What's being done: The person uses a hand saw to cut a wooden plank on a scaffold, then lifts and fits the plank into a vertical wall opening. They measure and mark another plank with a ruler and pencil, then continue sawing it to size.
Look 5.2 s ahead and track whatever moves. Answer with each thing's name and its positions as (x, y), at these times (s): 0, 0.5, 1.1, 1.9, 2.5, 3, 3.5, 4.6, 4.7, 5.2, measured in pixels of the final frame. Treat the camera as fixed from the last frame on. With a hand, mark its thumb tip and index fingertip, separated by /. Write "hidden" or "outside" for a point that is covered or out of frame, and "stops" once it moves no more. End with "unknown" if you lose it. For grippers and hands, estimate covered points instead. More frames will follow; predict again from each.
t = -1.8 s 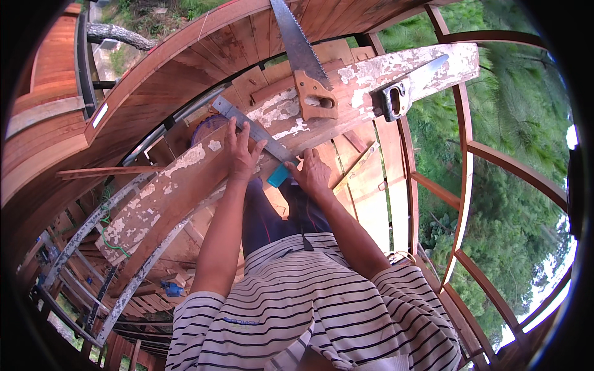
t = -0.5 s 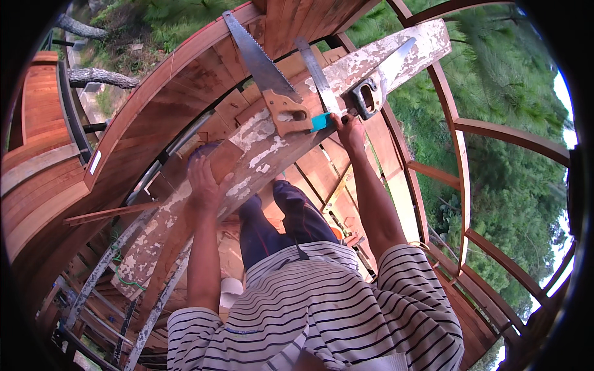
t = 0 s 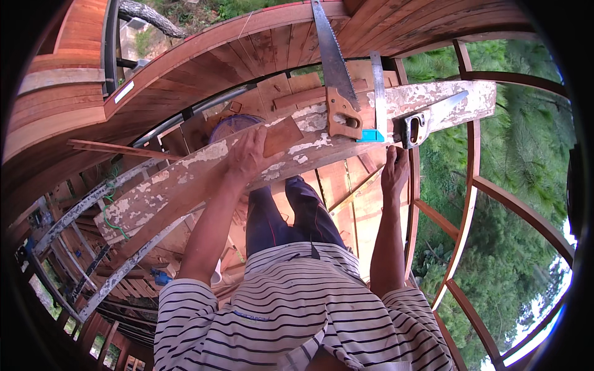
long reddish-brown wooden plank: (197, 189) (177, 208) (182, 215) (141, 212) (153, 192) (174, 184) (179, 179) (169, 184) stops
hand saw with black handle: (430, 117) (430, 117) (430, 117) (430, 117) (430, 117) (430, 117) (430, 117) (388, 129) (336, 147) (299, 160)
small pencil: (392, 150) (402, 153) (320, 136) (313, 97) (515, 132) hidden hidden hidden hidden hidden
left hand: (279, 153)/(263, 127) (311, 157)/(297, 125) (298, 162)/(285, 131) (267, 136)/(251, 116) (252, 140)/(233, 124) (250, 133)/(230, 121) (255, 133)/(231, 116) (249, 109)/(239, 120) stops
right hand: (392, 146)/(391, 149) (404, 154)/(395, 152) (313, 132)/(314, 138) (303, 99)/(314, 88) (517, 166)/(498, 112) unknown

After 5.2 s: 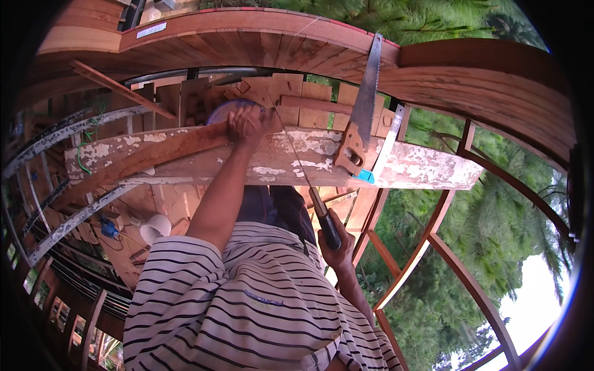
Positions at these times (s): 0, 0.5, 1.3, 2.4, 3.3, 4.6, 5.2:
hand saw with black handle: (307, 181) (292, 147) (302, 172) (288, 138) (291, 146) (305, 171) (308, 179)
right hand: (319, 232)/(331, 208) (304, 196)/(314, 167) (315, 225)/(326, 196) (303, 189)/(312, 163) (304, 192)/(313, 165) (324, 231)/(334, 201) (327, 238)/(337, 209)

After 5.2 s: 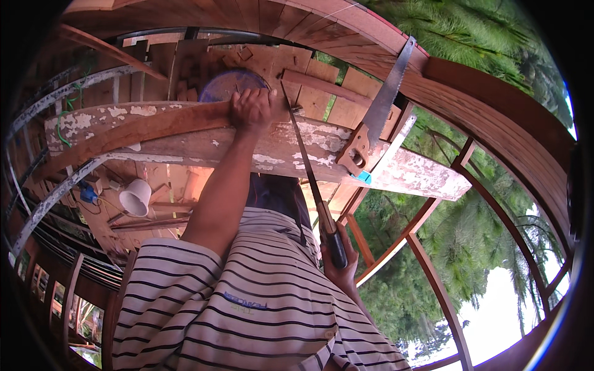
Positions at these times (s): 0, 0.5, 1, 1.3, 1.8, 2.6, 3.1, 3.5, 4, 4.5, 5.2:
hand saw with black handle: (311, 178) (311, 179) (311, 180) (295, 126) (295, 101) (294, 119) (296, 122) (293, 114) (314, 161) (314, 157) (300, 122)
left hand: (273, 91)/(265, 97) (273, 92)/(266, 98) (273, 91)/(266, 97) (273, 92)/(266, 98) (271, 73)/(264, 80) (272, 86)/(263, 92) (275, 87)/(265, 93) (275, 84)/(266, 89) (271, 86)/(262, 92) (270, 86)/(261, 92) (270, 80)/(261, 83)
right hand: (322, 241)/(337, 215) (322, 245)/(337, 220) (322, 241)/(334, 216) (304, 175)/(319, 149) (302, 152)/(316, 123) (303, 168)/(318, 139) (308, 173)/(321, 144) (302, 159)/(316, 131) (327, 220)/(342, 188) (320, 202)/(333, 169) (301, 158)/(315, 132)

